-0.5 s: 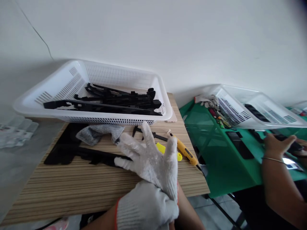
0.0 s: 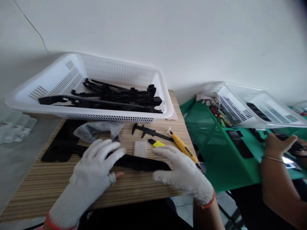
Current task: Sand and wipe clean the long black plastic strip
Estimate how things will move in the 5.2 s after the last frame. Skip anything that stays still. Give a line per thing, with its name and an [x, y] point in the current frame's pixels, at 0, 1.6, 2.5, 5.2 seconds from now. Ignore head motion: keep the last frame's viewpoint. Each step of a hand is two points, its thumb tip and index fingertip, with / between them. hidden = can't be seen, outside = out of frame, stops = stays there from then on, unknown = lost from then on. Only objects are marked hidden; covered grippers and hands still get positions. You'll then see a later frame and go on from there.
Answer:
long black plastic strip: [113, 159] hidden [94, 164] [106, 170]
white and gray sanding pad: [141, 149] [174, 149] [155, 149] hidden
right hand: [155, 169]/[152, 151] [164, 158]/[177, 129] [161, 146]/[161, 137] unknown

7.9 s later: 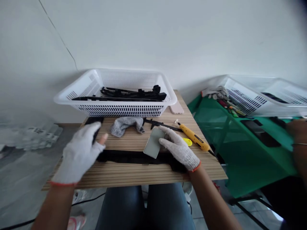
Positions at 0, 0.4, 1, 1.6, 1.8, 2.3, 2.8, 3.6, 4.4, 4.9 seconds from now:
white and gray sanding pad: [154, 143] [153, 142] [148, 149] [166, 151] [165, 157] [168, 140] [175, 140] [169, 144] [170, 137] [145, 147]
left hand: [106, 135]/[100, 126] [131, 159]/[125, 148] [132, 160]/[124, 150] [129, 158]/[124, 151] [130, 159]/[123, 151] [130, 160]/[123, 151] [130, 157]/[123, 150] [129, 157]/[127, 148] stops
right hand: [159, 140]/[156, 128] [158, 141]/[155, 130] [154, 144]/[153, 137] [169, 141]/[165, 133] [167, 145]/[162, 137] [175, 135]/[171, 129] [180, 141]/[179, 139] [170, 137]/[168, 125] [175, 134]/[171, 120] [150, 141]/[145, 128]

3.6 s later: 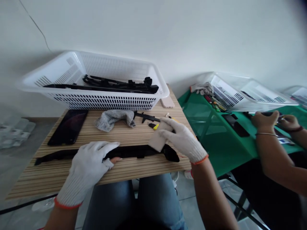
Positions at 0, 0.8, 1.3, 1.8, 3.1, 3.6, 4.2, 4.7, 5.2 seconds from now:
white and gray sanding pad: [160, 137] [160, 131] [136, 142] [142, 141] [156, 152] [157, 143] [158, 145] [157, 143] [153, 130]
right hand: [161, 130]/[159, 118] [166, 127]/[162, 113] [141, 135]/[136, 122] [146, 133]/[143, 120] [160, 139]/[152, 131] [160, 143]/[152, 135] [159, 138]/[152, 124] [158, 139]/[152, 131] [157, 138]/[149, 125]

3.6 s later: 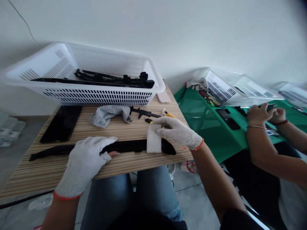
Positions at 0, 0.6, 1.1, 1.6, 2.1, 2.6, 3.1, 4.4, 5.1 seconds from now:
white and gray sanding pad: [154, 138] [154, 140] [154, 138] [149, 125] [149, 140] [136, 142] hidden [142, 123] [159, 151]
right hand: [156, 137]/[148, 130] [155, 133]/[148, 120] [155, 134]/[149, 127] [154, 133]/[145, 120] [149, 138]/[150, 138] [141, 139]/[143, 140] unknown

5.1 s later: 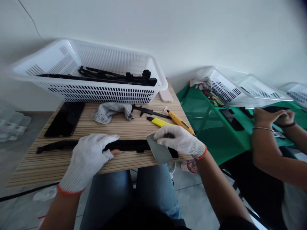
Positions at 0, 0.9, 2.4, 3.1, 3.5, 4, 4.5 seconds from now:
white and gray sanding pad: [159, 149] [157, 150] [159, 137] [143, 187] [141, 191] [138, 193] [164, 138]
right hand: [158, 137]/[156, 133] [160, 136]/[151, 127] [160, 137]/[150, 124] [153, 137]/[149, 126] [138, 195]/[137, 184] [143, 205]/[143, 188] [167, 143]/[166, 115]

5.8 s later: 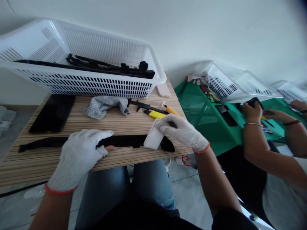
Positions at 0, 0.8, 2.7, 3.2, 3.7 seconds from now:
white and gray sanding pad: [155, 135] [156, 139] [168, 164] [168, 163] [171, 157]
right hand: [160, 129]/[160, 127] [159, 132]/[150, 120] [182, 148]/[179, 142] [181, 148]/[179, 141] [182, 144]/[177, 141]

